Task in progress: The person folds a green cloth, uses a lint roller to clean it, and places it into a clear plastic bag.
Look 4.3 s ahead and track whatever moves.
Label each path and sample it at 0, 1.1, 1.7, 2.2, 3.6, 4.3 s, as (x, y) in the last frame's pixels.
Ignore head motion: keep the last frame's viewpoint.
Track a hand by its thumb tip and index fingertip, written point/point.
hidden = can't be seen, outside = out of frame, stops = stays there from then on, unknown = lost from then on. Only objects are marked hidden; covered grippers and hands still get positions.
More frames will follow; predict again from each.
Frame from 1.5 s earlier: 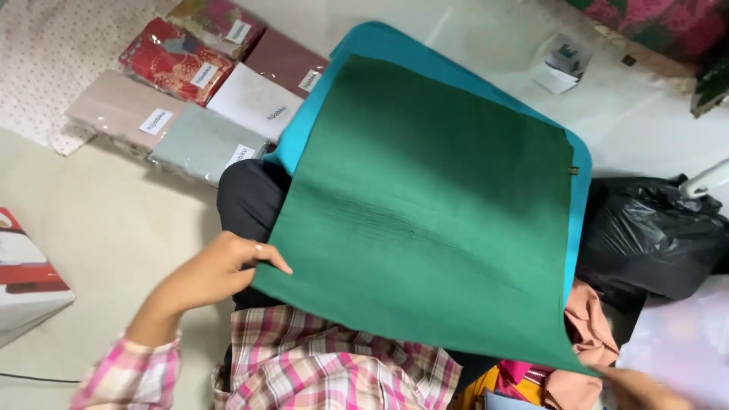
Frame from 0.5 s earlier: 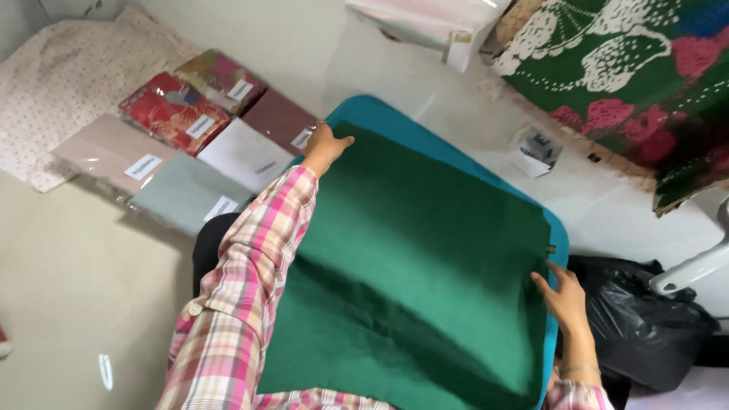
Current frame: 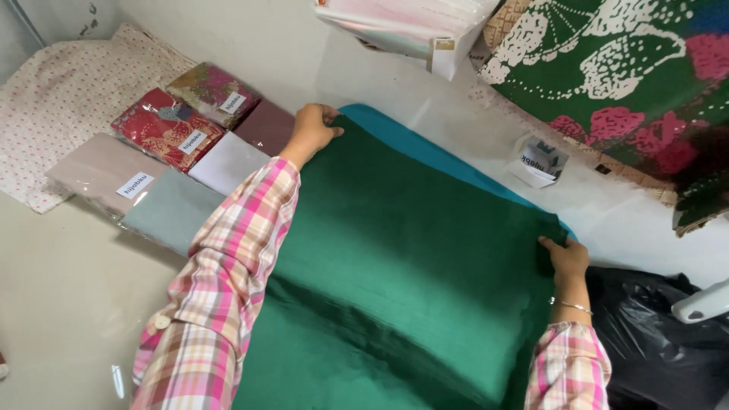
green cloth with rhinestone pattern: (399, 285) (460, 269) (420, 247) (419, 256) (406, 251) (406, 251)
left hand: (340, 132)/(338, 118) (387, 159)/(359, 138) (389, 167)/(380, 143) (393, 216)/(387, 181) outside outside
right hand: (545, 236)/(561, 237) (711, 382)/(719, 384) (488, 250)/(507, 225) (450, 292)/(466, 257) (485, 313)/(503, 292) (496, 302)/(513, 281)

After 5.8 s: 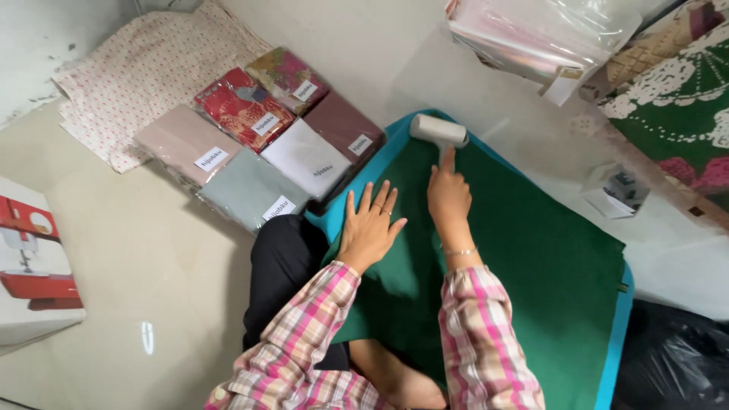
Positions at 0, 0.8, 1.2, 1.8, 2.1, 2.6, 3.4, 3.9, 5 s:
white lint roller: (441, 138) (472, 167) (519, 238) (594, 276) (637, 265) (562, 298) (444, 159) (461, 258) (646, 288)
right hand: (433, 170)/(449, 150) (466, 198)/(478, 180) (504, 265)/(516, 247) (556, 305)/(571, 290) (593, 284)/(614, 274) (520, 320)/(540, 284) (429, 187)/(442, 162) (464, 265)/(472, 235) (603, 298)/(626, 284)

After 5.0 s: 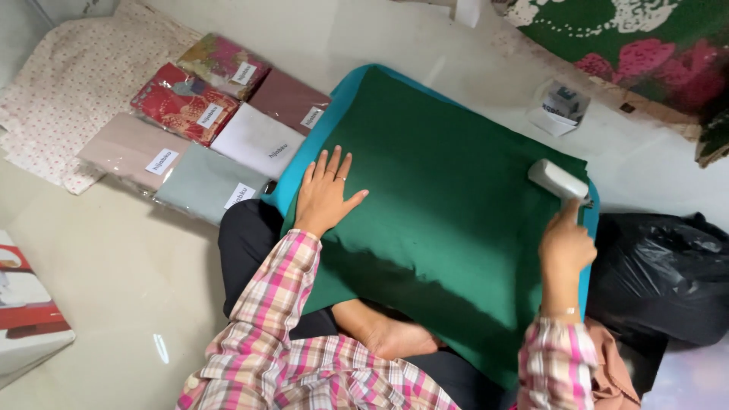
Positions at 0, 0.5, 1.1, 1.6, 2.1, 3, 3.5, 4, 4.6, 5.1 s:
green cloth with rhinestone pattern: (433, 216) (433, 216) (433, 216) (444, 224) (445, 218) (436, 259) (466, 266) (501, 226) (454, 213) (446, 225)
white lint roller: (562, 187) outside outside outside stops
left hand: (364, 191)/(345, 156) (359, 193)/(343, 157) (358, 179)/(348, 153) (367, 112)/(350, 99) (376, 82)/(370, 69) (348, 165)/(353, 168) (337, 163)/(340, 147) (381, 3)/(370, 18) (373, 54)/(375, 38) (384, 89)/(371, 48)
right hand: (559, 217)/(577, 198) (722, 351)/outside outside (582, 213)/(598, 212) (587, 195)/(593, 189) (585, 280)/(579, 265) (684, 323)/(696, 308) outside (633, 221)/(644, 205) (589, 217)/(616, 206)

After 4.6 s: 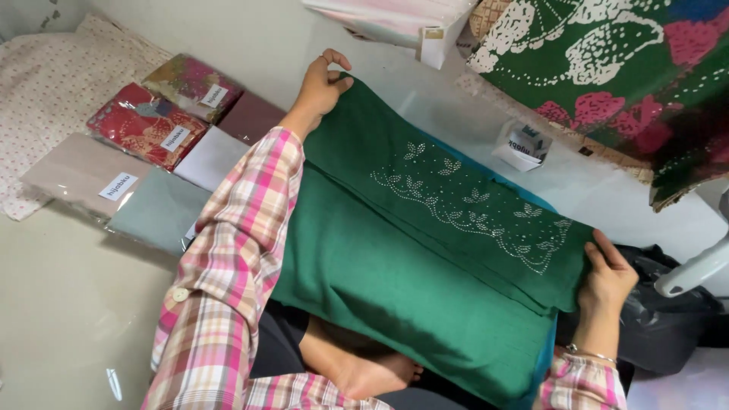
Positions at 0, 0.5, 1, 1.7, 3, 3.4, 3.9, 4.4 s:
green cloth with rhinestone pattern: (424, 239) (418, 249) (412, 241) stops
white lint roller: (709, 262) (709, 262) hidden hidden (335, 282) (328, 199) (408, 310) (425, 257)
left hand: (346, 84)/(347, 70) (357, 116)/(345, 76) (261, 229)/(242, 221) (326, 248)/(320, 216) (267, 232)/(258, 211) (313, 210)/(301, 182) (344, 225)/(325, 187) (344, 226)/(333, 190)
right hand: (589, 249)/(599, 234) (551, 243)/(575, 233) (513, 356)/(546, 350) (666, 279)/(666, 267) (391, 315)/(379, 279) (354, 231)/(353, 205) (420, 366)/(426, 330) (421, 298)/(434, 274)

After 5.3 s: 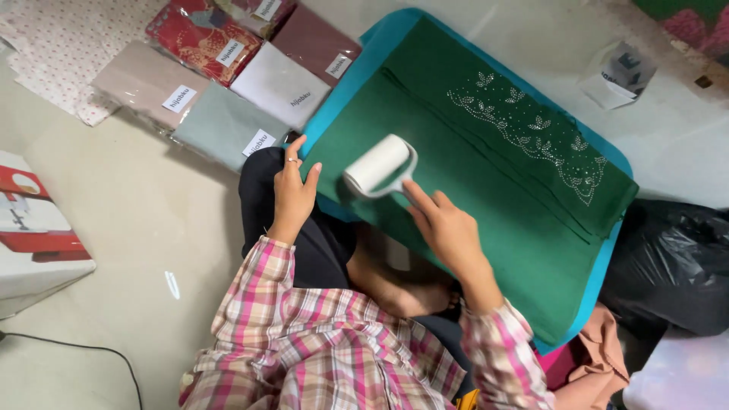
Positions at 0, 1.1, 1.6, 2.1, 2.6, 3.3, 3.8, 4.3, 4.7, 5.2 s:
green cloth with rhinestone pattern: (473, 182) (473, 182) (473, 182) (473, 182) (493, 166) (489, 159) (498, 150) (486, 170) (487, 184) (496, 154)
white lint roller: (383, 170) (579, 276) (682, 249) outside stops
left hand: (317, 169)/(304, 140) (475, 203)/(480, 169) (474, 205)/(481, 170) (385, 222)/(436, 204) (359, 140)/(364, 136) (330, 142)/(360, 136) (374, 71)/(382, 65) (414, 117)/(416, 98) (420, 66)/(420, 41) (371, 185)/(392, 155)
right hand: (415, 212)/(408, 182) (557, 330)/(575, 306) outside (682, 276)/(705, 265) (576, 340)/(576, 306) (635, 334)/(632, 314) (649, 274)/(651, 263) (569, 237)/(591, 206) (635, 200)/(638, 190) (555, 290)/(552, 257)

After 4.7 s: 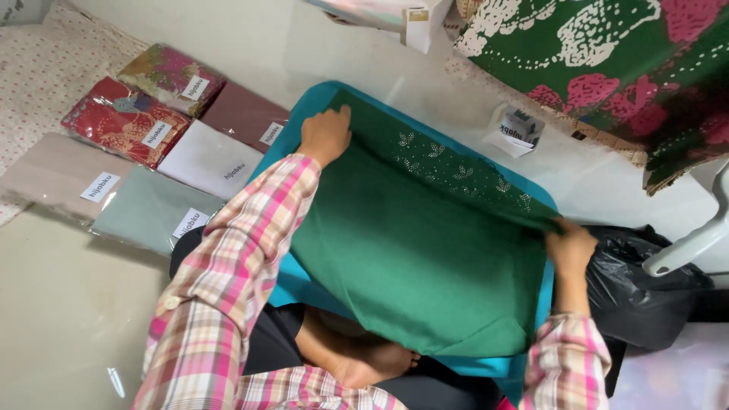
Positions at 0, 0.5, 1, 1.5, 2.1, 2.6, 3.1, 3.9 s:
green cloth with rhinestone pattern: (424, 233) (421, 210) (427, 194) (426, 190) (438, 179) (414, 214) (421, 208) (411, 213)
left hand: (345, 133)/(342, 112) (307, 254)/(325, 221) (336, 117)/(334, 110) (308, 147)/(297, 143) (308, 113)/(300, 114) (277, 208)/(265, 204) (303, 154)/(316, 133) (275, 215)/(268, 191)
right hand: (552, 232)/(552, 222) (498, 332)/(491, 298) (562, 260)/(568, 257) (560, 265)/(571, 250) (580, 250)/(583, 232) (539, 288)/(542, 277) (566, 248)/(573, 228) (537, 303)/(537, 290)

